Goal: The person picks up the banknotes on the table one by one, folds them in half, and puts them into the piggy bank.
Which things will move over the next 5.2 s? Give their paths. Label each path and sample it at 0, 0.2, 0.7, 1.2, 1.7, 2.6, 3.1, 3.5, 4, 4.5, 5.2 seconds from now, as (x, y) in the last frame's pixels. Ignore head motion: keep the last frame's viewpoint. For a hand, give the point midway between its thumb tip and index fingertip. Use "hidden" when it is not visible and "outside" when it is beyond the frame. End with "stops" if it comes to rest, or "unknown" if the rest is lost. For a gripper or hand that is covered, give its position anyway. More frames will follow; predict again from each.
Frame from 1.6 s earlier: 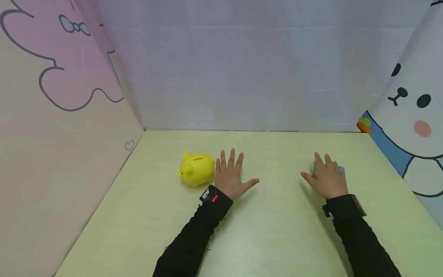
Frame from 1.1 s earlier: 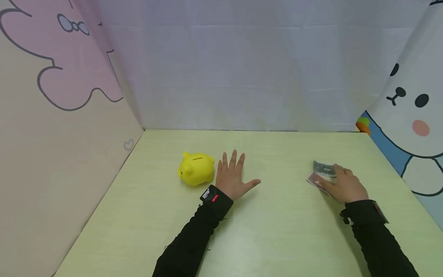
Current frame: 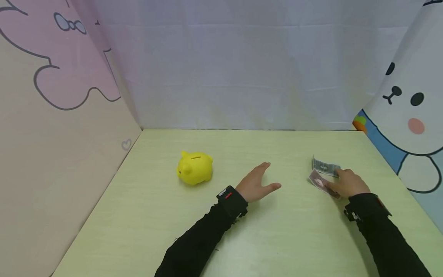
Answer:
pinkish-brown banknote: (321, 182) (321, 183) (323, 184) (322, 182) (320, 185) (303, 177) (294, 174) (283, 170) (266, 159) (260, 156) (260, 156)
left hand: (274, 173) (279, 175) (285, 178) (291, 181) (293, 182) (285, 176) (278, 172) (266, 170) (251, 161) (243, 158) (244, 156)
right hand: (329, 178) (330, 179) (327, 183) (328, 183) (330, 182) (309, 167) (300, 162) (288, 158) (272, 156) (273, 161) (270, 158)

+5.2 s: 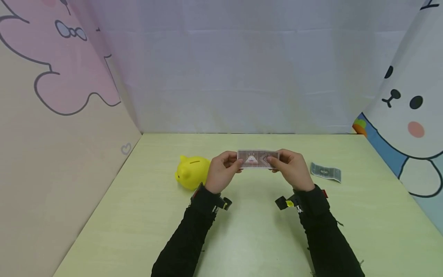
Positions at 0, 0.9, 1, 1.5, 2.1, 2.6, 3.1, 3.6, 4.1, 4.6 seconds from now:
left hand: (242, 159) (247, 158) (247, 159) (252, 164) (252, 165) (251, 163) (249, 165) (248, 166) (248, 166) (244, 158)
right hand: (268, 161) (264, 161) (263, 162) (260, 162) (258, 162) (262, 158) (258, 164) stops

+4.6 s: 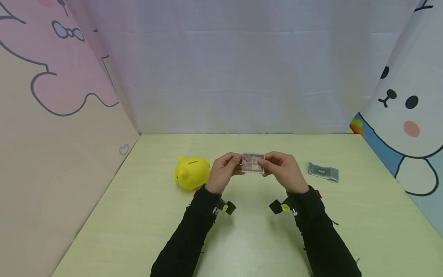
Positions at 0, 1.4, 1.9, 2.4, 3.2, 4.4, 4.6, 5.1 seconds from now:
left hand: (243, 158) (251, 163) stops

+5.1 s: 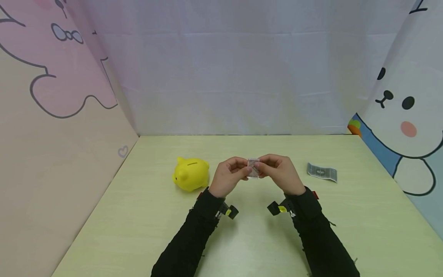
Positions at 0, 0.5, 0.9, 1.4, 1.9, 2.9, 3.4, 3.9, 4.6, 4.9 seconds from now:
left hand: (250, 167) (249, 164) (251, 166) (252, 167) (254, 169) (253, 169) (254, 170) (254, 170) (238, 153) (219, 148)

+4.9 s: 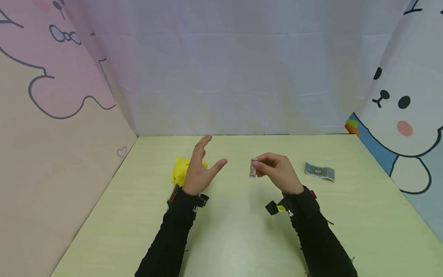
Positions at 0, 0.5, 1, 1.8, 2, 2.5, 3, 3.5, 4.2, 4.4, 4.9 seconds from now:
pinkish-brown banknote: (253, 168) (253, 168) (253, 168) (257, 164) (258, 164) (257, 163) (253, 164) (249, 167) (245, 173) (245, 174) (244, 177)
yellow piggy bank: (185, 172) (185, 172) (191, 174) (196, 174) (202, 176) (219, 181) (234, 185) (241, 188) stops
left hand: (217, 148) (190, 154) (183, 162) (188, 167) (195, 168) (214, 173) (227, 178) (236, 181) stops
right hand: (253, 165) (253, 165) (253, 164) (257, 160) (258, 160) (258, 159) (254, 160) (249, 165) (244, 171) (243, 172) (243, 178)

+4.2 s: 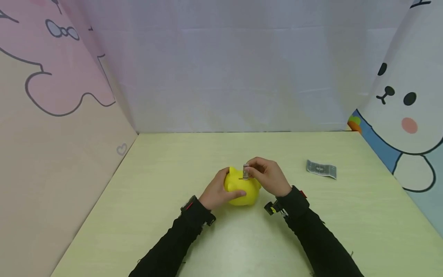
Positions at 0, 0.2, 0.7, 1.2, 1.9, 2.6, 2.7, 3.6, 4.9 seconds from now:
right hand: (244, 170) (244, 170) (243, 176) (244, 180) (244, 179) (244, 180) (245, 180) (243, 183) (305, 143)

